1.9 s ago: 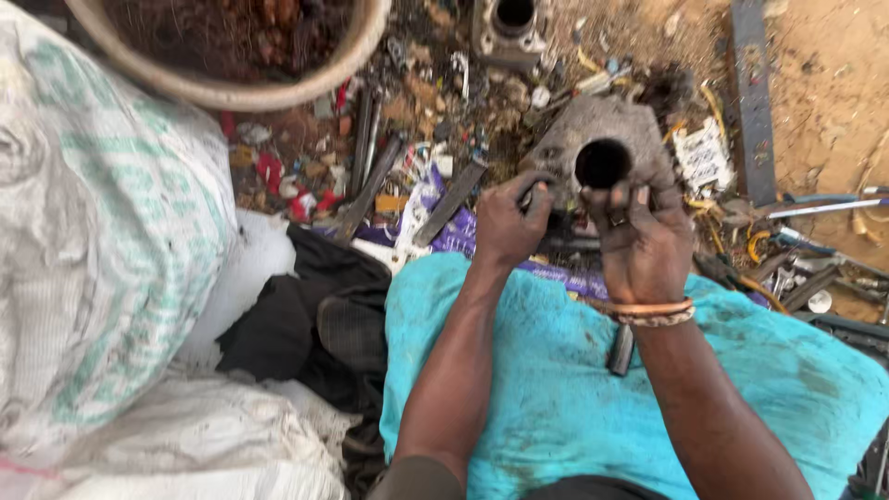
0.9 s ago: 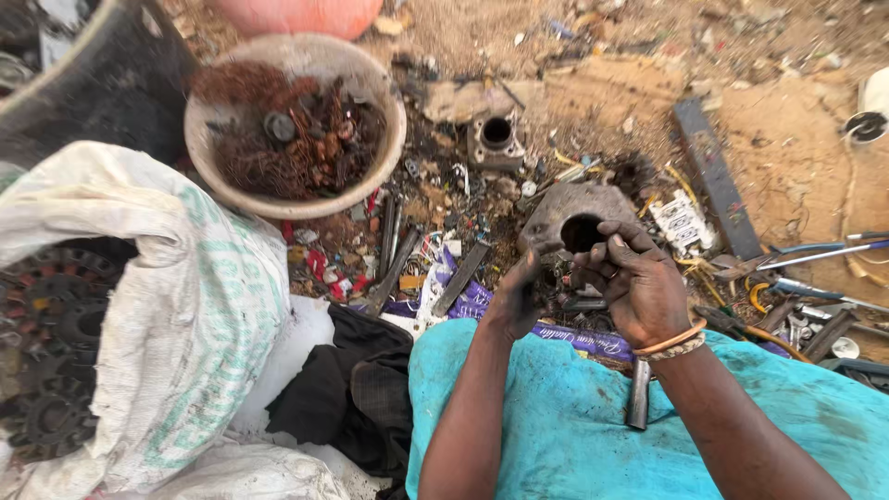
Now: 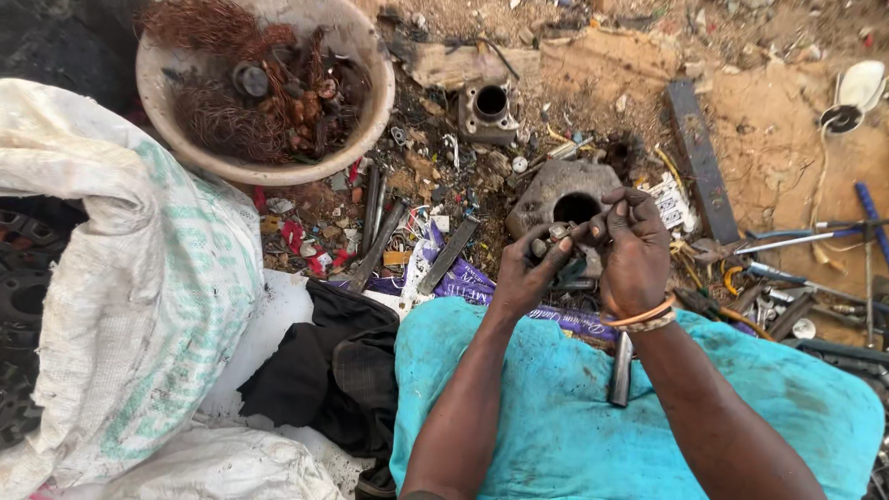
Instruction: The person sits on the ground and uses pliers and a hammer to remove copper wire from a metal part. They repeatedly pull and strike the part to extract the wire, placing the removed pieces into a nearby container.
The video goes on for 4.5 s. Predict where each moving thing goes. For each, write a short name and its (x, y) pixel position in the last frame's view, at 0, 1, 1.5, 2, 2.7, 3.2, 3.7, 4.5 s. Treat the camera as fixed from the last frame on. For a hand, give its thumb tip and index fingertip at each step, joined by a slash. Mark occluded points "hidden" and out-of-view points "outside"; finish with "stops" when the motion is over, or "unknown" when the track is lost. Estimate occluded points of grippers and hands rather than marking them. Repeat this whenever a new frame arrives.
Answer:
small dark metal motor part with copper windings: (558, 242) (561, 253) (557, 248) (574, 270) (544, 242) (530, 233) (518, 227) (514, 230)
thin copper wire strand: hidden hidden hidden hidden (585, 224) (580, 218) (578, 214) (559, 220)
left hand: (569, 243)/(565, 229) (577, 247)/(562, 243) (586, 268)/(574, 232) (579, 299)/(582, 252) (571, 261)/(557, 225) (545, 220)/(537, 211) (542, 227)/(510, 209) (520, 220)/(511, 215)
right hand: (613, 206)/(607, 198) (599, 219)/(594, 216) (621, 184)/(615, 182) (601, 200)/(590, 192) (681, 165)/(665, 163) (654, 221)/(654, 215) (612, 231)/(620, 204) (606, 247)/(572, 212)

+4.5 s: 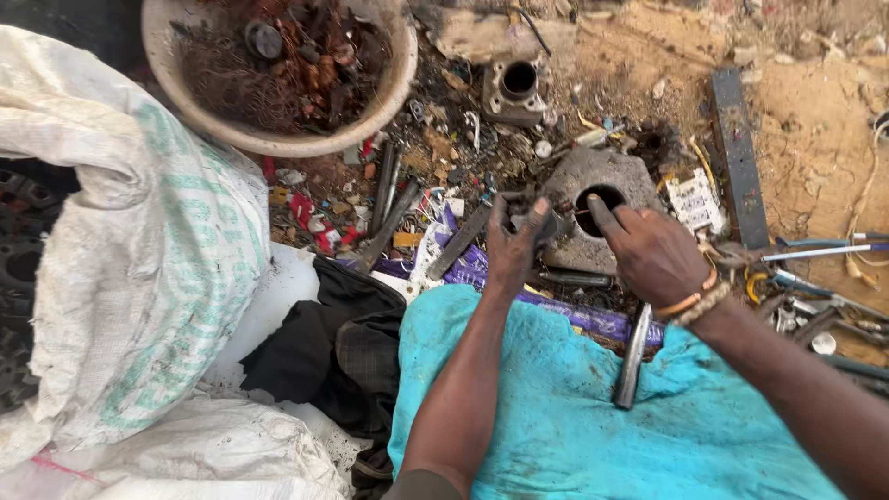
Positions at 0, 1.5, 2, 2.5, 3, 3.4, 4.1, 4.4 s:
thin copper wire strand: (581, 212) hidden hidden hidden hidden hidden (579, 193) (584, 195)
left hand: (540, 211)/(530, 203) (520, 199)/(522, 195) (526, 199)/(520, 189) (536, 198)/(509, 186) (554, 180)/(539, 191) (535, 181)/(509, 194) (531, 194)/(534, 192) (537, 203)/(546, 212)
right hand: (627, 245)/(595, 205) (611, 221)/(567, 192) (625, 233)/(616, 219) (657, 187)/(641, 166) (490, 261)/(447, 244) (358, 381)/(359, 372) (448, 301)/(412, 275) (625, 236)/(589, 209)

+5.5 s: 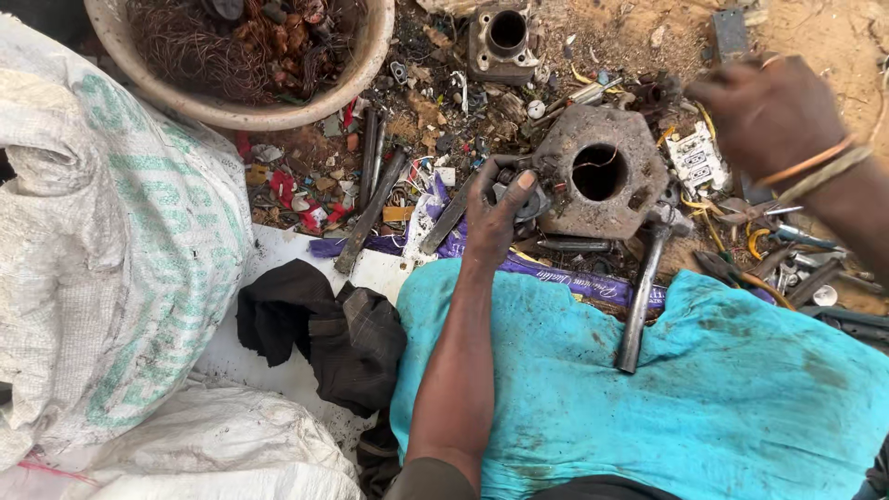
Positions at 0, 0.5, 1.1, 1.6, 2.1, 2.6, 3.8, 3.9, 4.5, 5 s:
small dark metal motor part with copper windings: (520, 192) (513, 193) (539, 188) (532, 190) (539, 197) (530, 187) (539, 194) (528, 196) (527, 185) (521, 181)
left hand: (532, 173)/(526, 164) (524, 172)/(520, 164) (565, 195)/(537, 165) (560, 195)/(534, 170) (546, 196)/(540, 177) (560, 193)/(535, 172) (546, 197)/(536, 175) (541, 193)/(531, 173) (549, 186)/(526, 162) (535, 174)/(521, 155)
right hand: (704, 95)/(682, 73) (622, 213)/(584, 195) (632, 222)/(599, 221) (649, 205)/(618, 193) (642, 208)/(604, 176) (625, 234)/(603, 228) (640, 175)/(616, 161) (638, 204)/(615, 173) (675, 163)/(638, 150) (755, 167)/(753, 135)

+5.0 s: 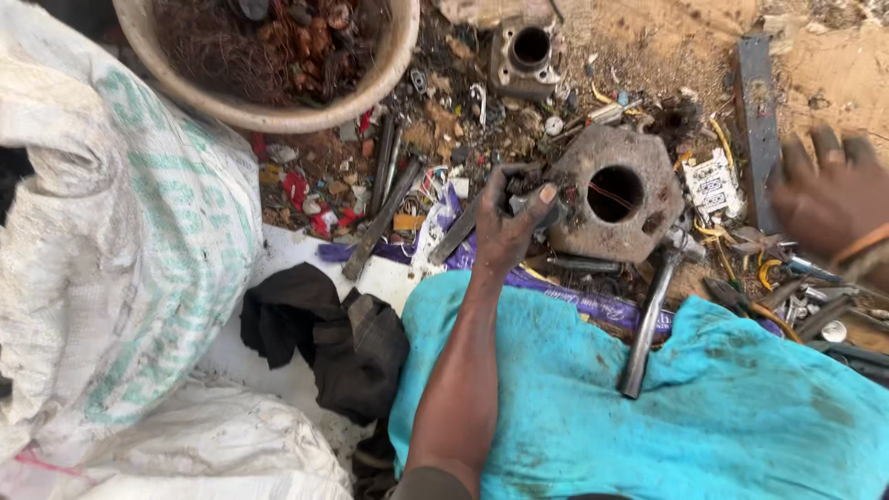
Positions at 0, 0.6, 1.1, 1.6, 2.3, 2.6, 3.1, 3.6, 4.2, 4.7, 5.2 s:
small dark metal motor part with copper windings: (536, 199) (551, 209) (555, 209) (559, 211) (552, 206) (553, 206) (556, 208) (552, 213) (564, 206) (557, 207) (545, 202)
left hand: (551, 193)/(537, 172) (559, 207)/(550, 183) (571, 220)/(553, 186) (578, 223)/(564, 191) (562, 207)/(552, 185) (568, 211)/(551, 188) (566, 209)/(557, 189) (555, 204)/(552, 189) (581, 215)/(562, 188) (564, 208)/(553, 188) (569, 208)/(551, 191)
right hand: (773, 199)/(773, 167) (642, 218)/(604, 196) (644, 229)/(610, 210) (696, 174)/(666, 156) (647, 229)/(619, 203) (651, 236)/(616, 218) (736, 162)/(697, 134) (651, 244)/(610, 198) (684, 203)/(637, 191) (739, 157)/(695, 124) (641, 238)/(608, 213)

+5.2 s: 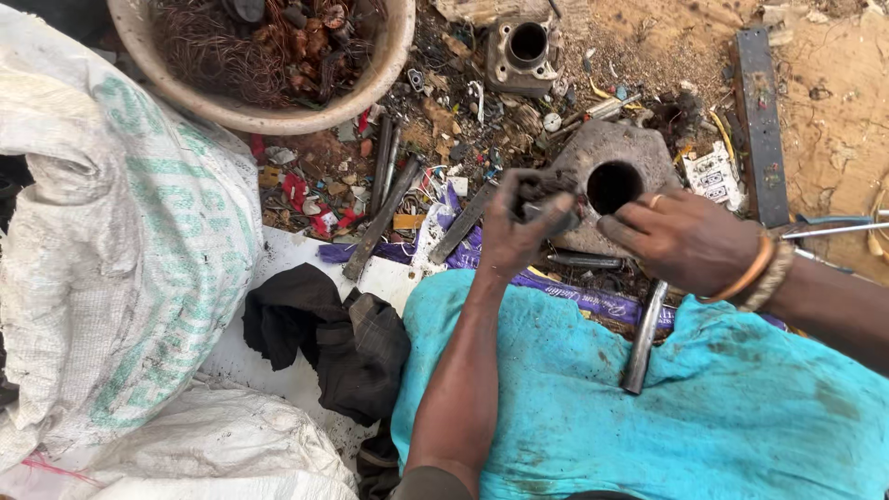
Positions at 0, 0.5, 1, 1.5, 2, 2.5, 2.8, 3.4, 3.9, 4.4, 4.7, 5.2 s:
small dark metal motor part with copper windings: (545, 199) (559, 210) (542, 203) (550, 208) (546, 203) (555, 208) (549, 204) (545, 205) (549, 219) (538, 216) (547, 209) (548, 204)
thin copper wire strand: (612, 186) (613, 193) (611, 181) (613, 183) (614, 185) (616, 186) (619, 185) (626, 183) (632, 181) (613, 189) stops
left hand: (568, 205)/(550, 187) (567, 213)/(563, 185) (564, 196)/(543, 175) (557, 197)/(550, 186) (563, 207)/(548, 187) (569, 211)/(553, 186) (553, 202)/(548, 180) (562, 213)/(548, 188) (559, 221)/(553, 197) (554, 211)/(543, 192) stops
right hand: (641, 233)/(608, 209) (666, 176)/(654, 163) (763, 105)/(721, 79) (636, 221)/(602, 192) (632, 259)/(601, 246) (720, 156)/(686, 130) (665, 221)/(636, 195) (644, 254)/(611, 228) (695, 162)/(668, 140) (745, 190)/(718, 142) (629, 244)/(598, 224) (662, 212)/(630, 187)

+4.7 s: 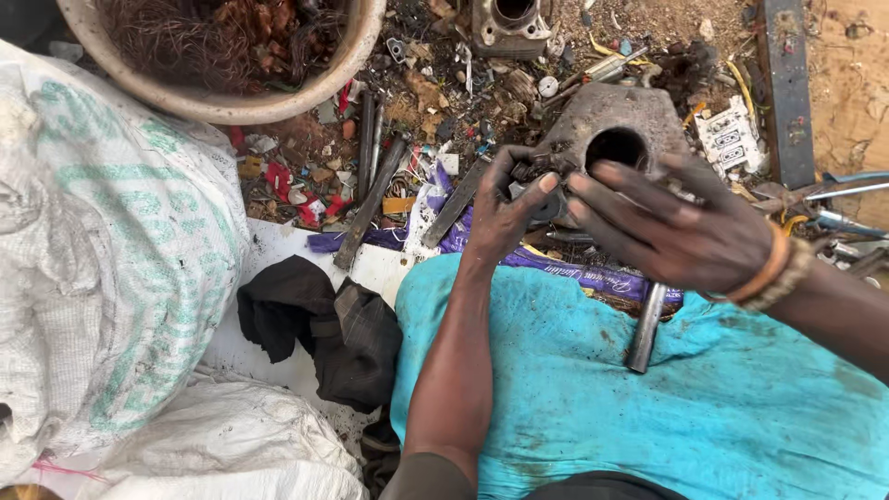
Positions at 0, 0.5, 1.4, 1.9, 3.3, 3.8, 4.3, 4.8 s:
small dark metal motor part with copper windings: (542, 185) (542, 181) (523, 180) (545, 180) (526, 189) (518, 183) (521, 188) (545, 194)
thin copper wire strand: (613, 159) (610, 158) (609, 153) (608, 150) hidden (634, 156) (617, 166) hidden
left hand: (552, 183)/(540, 167) (550, 184)/(542, 164) (540, 178)/(526, 157) (557, 178)/(545, 158) (542, 184)/(538, 160) (526, 168)/(524, 143) (511, 162)/(527, 138) (537, 191)/(556, 143)
right hand: (630, 221)/(593, 202) (667, 184)/(631, 158) (640, 268)/(594, 261) (690, 148)/(664, 109) (641, 260)/(608, 258) (657, 275)/(628, 268) (750, 147)/(686, 117) (638, 224)/(605, 189)

